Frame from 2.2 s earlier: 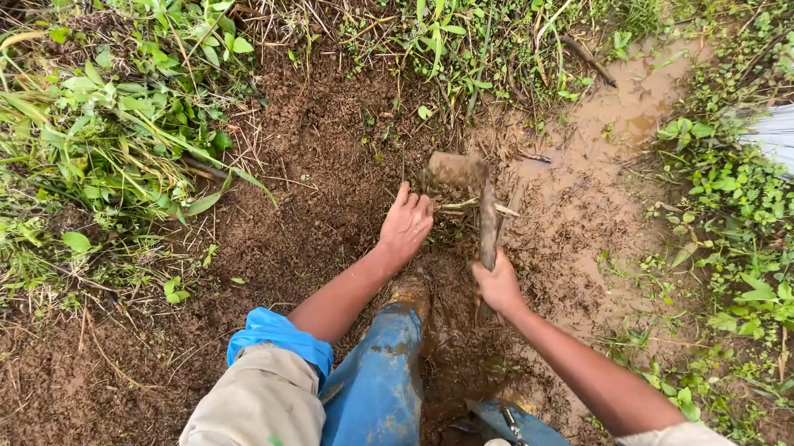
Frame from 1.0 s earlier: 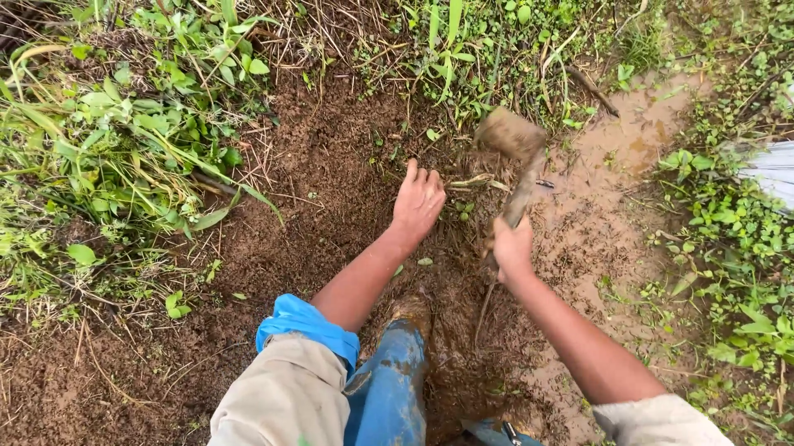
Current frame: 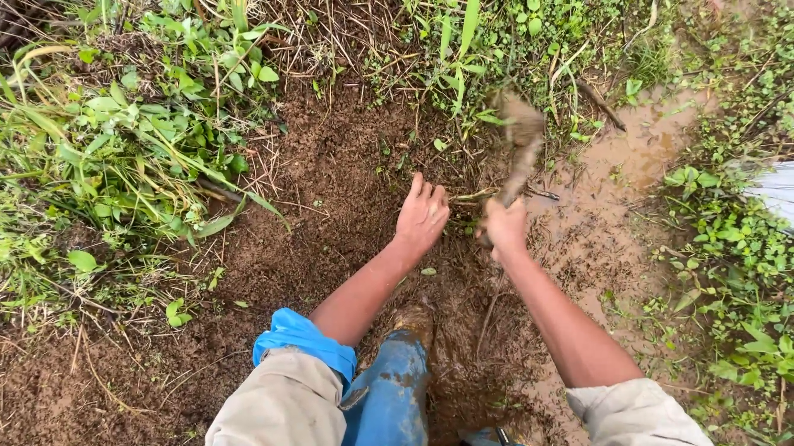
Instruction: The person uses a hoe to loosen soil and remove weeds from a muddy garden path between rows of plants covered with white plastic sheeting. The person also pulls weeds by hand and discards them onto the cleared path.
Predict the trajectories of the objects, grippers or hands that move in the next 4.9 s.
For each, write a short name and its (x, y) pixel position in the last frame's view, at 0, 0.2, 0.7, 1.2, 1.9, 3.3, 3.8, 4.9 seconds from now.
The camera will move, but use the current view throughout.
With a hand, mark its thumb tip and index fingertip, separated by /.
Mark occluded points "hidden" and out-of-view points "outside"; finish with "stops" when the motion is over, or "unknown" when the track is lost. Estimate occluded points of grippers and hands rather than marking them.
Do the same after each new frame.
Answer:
small hand hoe with wooden handle: (521, 167) (518, 182) (528, 157) (501, 169) (492, 231) (490, 256) (490, 254) (490, 264)
bunch of green weeds and dry stalks: (471, 198) (471, 198) (471, 198) (471, 198) (471, 198) (471, 198) (471, 198) (466, 240)
left hand: (432, 214)/(435, 207) (432, 213)/(436, 205) (431, 215)/(435, 203) (425, 213)/(435, 202) (426, 232)/(437, 223) (435, 241)/(441, 231) (425, 269)/(450, 225) (443, 255)/(435, 260)
right hand: (491, 208)/(498, 201) (492, 223)/(502, 211) (495, 193)/(502, 185) (482, 216)/(484, 204) (475, 293)/(500, 271) (482, 324)/(505, 298) (481, 316)/(505, 293) (485, 333)/(505, 306)

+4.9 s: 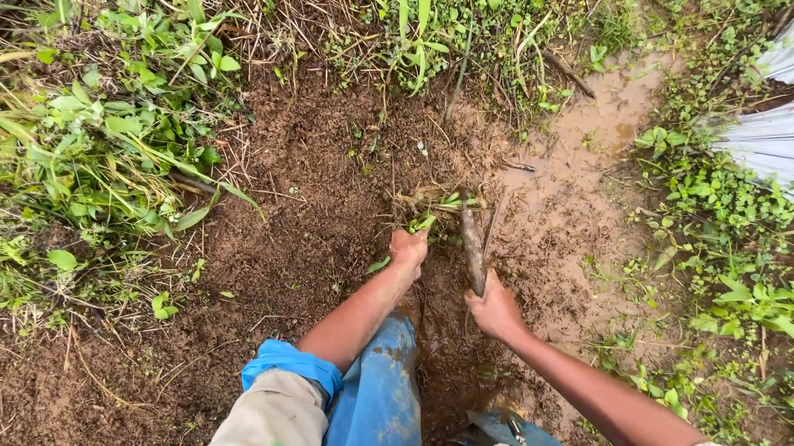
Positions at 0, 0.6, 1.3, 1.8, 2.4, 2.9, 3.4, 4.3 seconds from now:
small hand hoe with wooden handle: (470, 235) (491, 247) (576, 396) hidden hidden hidden outside outside
bunch of green weeds and dry stalks: (439, 208) (456, 207) hidden hidden hidden hidden outside outside
left hand: (427, 233)/(420, 239) (453, 233)/(440, 246) (432, 300)/(386, 325) (213, 440)/outside outside outside outside outside
right hand: (469, 301)/(488, 275) (487, 321)/(508, 298) outside unknown

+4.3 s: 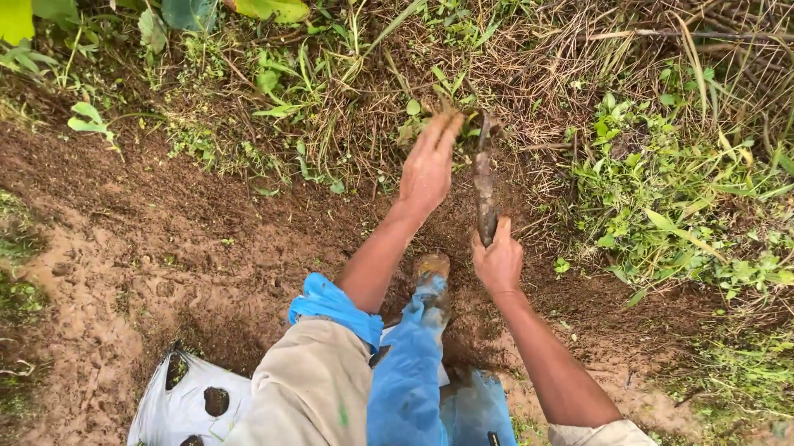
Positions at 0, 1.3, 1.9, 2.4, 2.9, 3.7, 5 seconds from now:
small hand hoe with wooden handle: (483, 180) (550, 250) outside outside outside outside outside
left hand: (443, 153)/(458, 118) (466, 226)/(467, 216) (546, 359)/(536, 354) outside outside (654, 431)/(668, 407) outside
right hand: (474, 235)/(488, 223) (516, 288)/(536, 285) outside outside outside outside outside

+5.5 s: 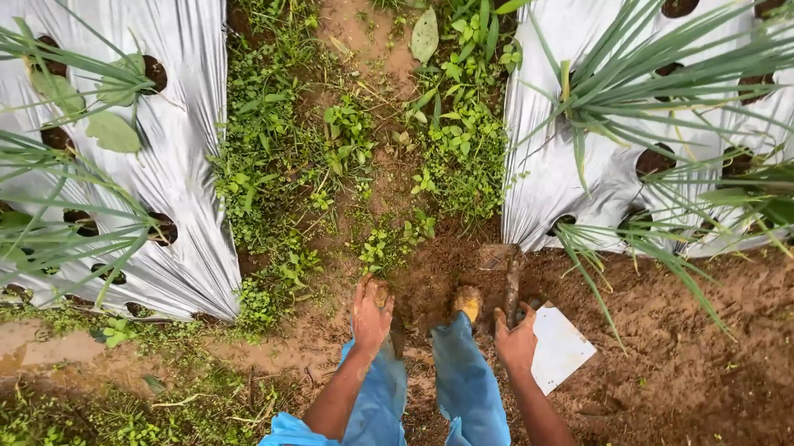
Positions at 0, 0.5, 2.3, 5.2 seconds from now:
small hand hoe with wooden handle: (512, 280) (509, 264) (357, 237) (408, 225)
left hand: (373, 292)/(369, 276) (431, 273)/(419, 263) unknown
right hand: (499, 311)/(520, 304) (498, 293)/(515, 290) (384, 260)/(378, 233) (427, 256)/(430, 232)

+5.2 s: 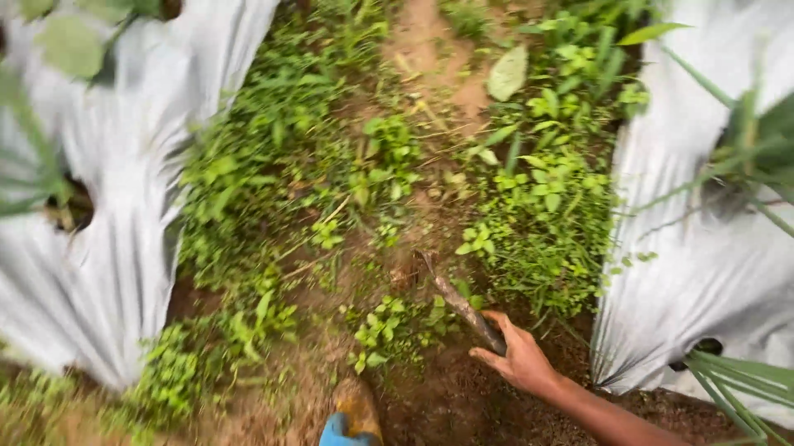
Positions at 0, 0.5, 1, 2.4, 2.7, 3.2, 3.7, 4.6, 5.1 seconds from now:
small hand hoe with wooden handle: (449, 294) (520, 306) (529, 321) (570, 385) (568, 390) (595, 362) (594, 344) (594, 348) (591, 352)
right hand: (472, 350)/(481, 313) (503, 366)/(528, 344) (507, 376)/(527, 357) (515, 414)/(528, 414) (512, 416)/(531, 416) (543, 396)/(561, 395) (540, 380)/(562, 382) (552, 386)/(554, 381) (539, 389)/(553, 382)

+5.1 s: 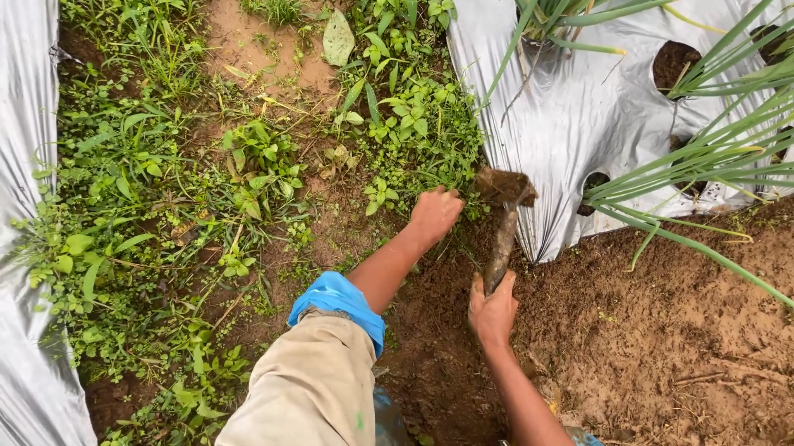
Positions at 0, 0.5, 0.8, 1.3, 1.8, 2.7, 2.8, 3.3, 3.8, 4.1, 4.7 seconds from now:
small hand hoe with wooden handle: (505, 229) (499, 246) (503, 234) (496, 223) (499, 232) (482, 243) (486, 241) (485, 243) (486, 228) (487, 231) (480, 199)
left hand: (450, 210)/(451, 212) (442, 213)/(446, 215) (440, 213)/(442, 214) (433, 213)/(434, 215) (431, 214)/(432, 217) (422, 211)/(429, 214) (421, 210)/(429, 210) (421, 207)/(430, 205) (421, 214)/(429, 201) (432, 202)/(453, 168) (429, 200)/(434, 199)
right hand: (481, 284)/(490, 273) (472, 299)/(483, 289) (472, 287)/(486, 279) (474, 280)/(482, 270) (479, 286)/(481, 281) (462, 296)/(470, 289) (465, 293)/(472, 286) (459, 299)/(469, 291) (465, 281)/(474, 274) (468, 282)/(478, 278) (456, 258)/(467, 252)

